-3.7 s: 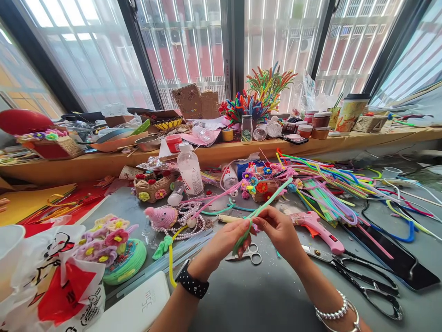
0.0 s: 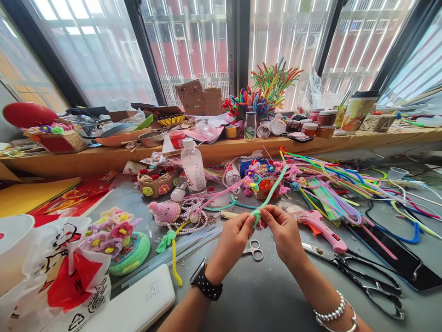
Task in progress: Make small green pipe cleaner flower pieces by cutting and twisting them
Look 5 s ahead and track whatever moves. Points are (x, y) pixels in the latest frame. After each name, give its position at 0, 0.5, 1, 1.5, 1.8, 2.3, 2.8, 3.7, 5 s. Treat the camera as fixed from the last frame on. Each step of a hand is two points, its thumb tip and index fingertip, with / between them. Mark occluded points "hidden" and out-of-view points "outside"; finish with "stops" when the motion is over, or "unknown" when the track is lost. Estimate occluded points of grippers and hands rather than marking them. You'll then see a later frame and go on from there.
left hand: (256, 217)/(257, 233) (253, 215)/(251, 233) (252, 217)/(250, 233) (254, 222)/(255, 226) (254, 227)/(252, 234) (247, 222)/(247, 228) (244, 218)/(245, 223) (241, 221)/(242, 226) (242, 210)/(245, 215)
right hand: (261, 211)/(260, 215) (259, 212)/(259, 218) (262, 209)/(260, 211) (260, 211)/(258, 217) (279, 199)/(275, 200) (285, 194)/(279, 200) (283, 197)/(285, 214) (283, 196)/(284, 211) (302, 193)/(280, 214)

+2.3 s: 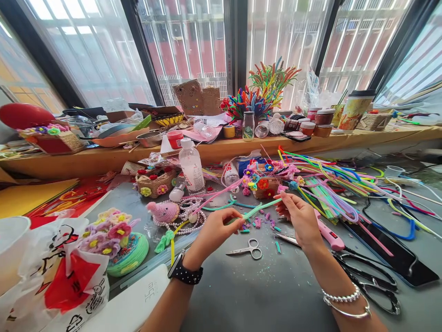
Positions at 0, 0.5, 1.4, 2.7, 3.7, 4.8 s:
light green pipe cleaner: (257, 209) (255, 210) (254, 210) (258, 201) (267, 210) (261, 207)
left hand: (245, 221)/(245, 227) (242, 217)/(243, 222) (239, 220)/(240, 225) (239, 209)/(243, 214) (248, 218)/(257, 216) (244, 211)/(244, 206)
right hand: (283, 193)/(277, 199) (280, 196)/(282, 213) (281, 195)/(282, 209) (299, 192)/(277, 213) (255, 211)/(255, 216) (262, 206)/(260, 208)

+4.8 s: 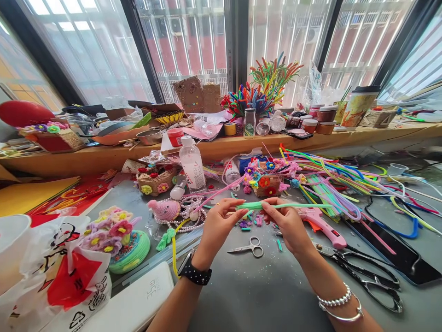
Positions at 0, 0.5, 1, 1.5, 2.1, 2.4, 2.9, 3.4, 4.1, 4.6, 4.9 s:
light green pipe cleaner: (262, 206) (266, 206) (265, 205) (264, 201) (266, 201) (273, 202) (265, 196) (254, 183) (251, 182) (244, 177) (244, 180)
large black-handled scissors: (346, 263) (346, 263) (346, 263) (346, 263) (346, 263) (346, 263) (346, 263) (344, 263) (341, 262) (345, 285) (310, 271)
left hand: (246, 210)/(246, 204) (243, 208)/(243, 205) (243, 209)/(242, 207) (238, 208)/(236, 204) (241, 211)/(240, 209) (250, 216)/(249, 215) (237, 207)/(236, 205) (228, 201)/(225, 197) (227, 199)/(222, 198) (221, 197)/(206, 195) (222, 198)/(208, 197)
right hand: (263, 204)/(262, 206) (263, 205)/(262, 206) (264, 204)/(261, 206) (275, 198)/(272, 199) (271, 201)/(269, 199) (279, 198)/(278, 198) (280, 195)/(277, 196) (375, 284)/(361, 271) (380, 288)/(365, 277) outside unknown

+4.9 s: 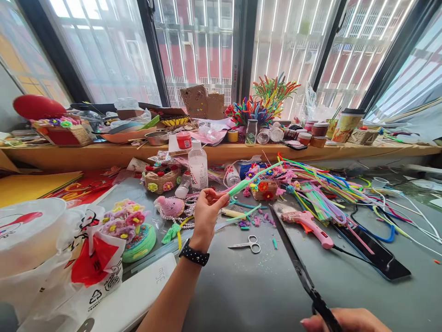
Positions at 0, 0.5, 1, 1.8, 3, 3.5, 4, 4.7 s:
light green pipe cleaner: (249, 181) (223, 171) (244, 179) (257, 195) (267, 198) (267, 201) (270, 202) (262, 201)
large black-handled scissors: (303, 261) (247, 233) (252, 231) (258, 235) (265, 232) (266, 236) (264, 235) (265, 233)
left hand: (229, 195)/(216, 194) (209, 190)/(199, 194) (223, 193)/(213, 200) (235, 200)/(225, 201) (244, 203)/(244, 215) (244, 203)/(244, 215) (246, 204)/(244, 217) (248, 204)/(244, 217)

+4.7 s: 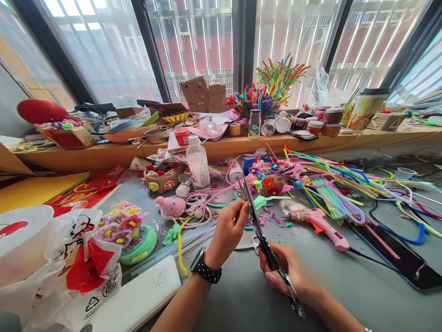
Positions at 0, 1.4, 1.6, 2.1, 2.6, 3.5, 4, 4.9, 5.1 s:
light green pipe cleaner: (266, 200) (254, 217) (254, 217) (254, 217) (254, 217) (253, 202) (259, 207) (259, 208) (255, 214)
large black-handled scissors: (265, 246) (321, 259) (325, 259) (328, 258) (337, 261) stops
left hand: (249, 206)/(244, 220) (232, 202)/(235, 201) (227, 204)/(232, 203) (221, 212)/(227, 217) (238, 223)/(238, 223) (242, 208)/(237, 183) (255, 220)/(260, 212) (259, 221)/(263, 213) (249, 212)/(251, 211)
right hand: (262, 277)/(268, 269) (364, 278)/(341, 272) (350, 273)/(343, 273) (356, 274)/(348, 273) (276, 231)/(277, 235) (260, 207)/(257, 208) (257, 216)/(257, 218) stops

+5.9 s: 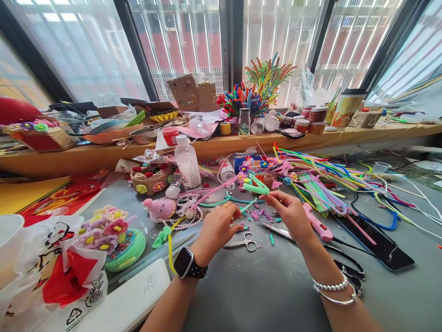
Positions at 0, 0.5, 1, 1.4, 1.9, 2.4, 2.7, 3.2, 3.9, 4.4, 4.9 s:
light green pipe cleaner: (258, 189) (239, 201) (244, 212) (250, 224) (252, 221) (250, 223) (250, 224) (251, 225) (235, 210) (238, 215) (243, 221)
left hand: (241, 224)/(242, 214) (248, 209)/(249, 205) (246, 209)/(248, 210) (254, 217)/(252, 221) (252, 215)/(254, 213) (252, 214)/(246, 217) (252, 212)/(249, 213) (256, 215)/(252, 215) (229, 198)/(227, 199) (241, 206)/(239, 211) (247, 209)/(241, 221)
right hand: (266, 197)/(262, 201) (252, 209)/(247, 208) (253, 207)/(251, 211) (252, 208)/(250, 210) (253, 207)/(253, 203) (252, 212)/(251, 209) (255, 207)/(253, 206) (252, 208)/(253, 212) (247, 215)/(247, 219) (251, 209)/(248, 217) (243, 222)/(246, 227)

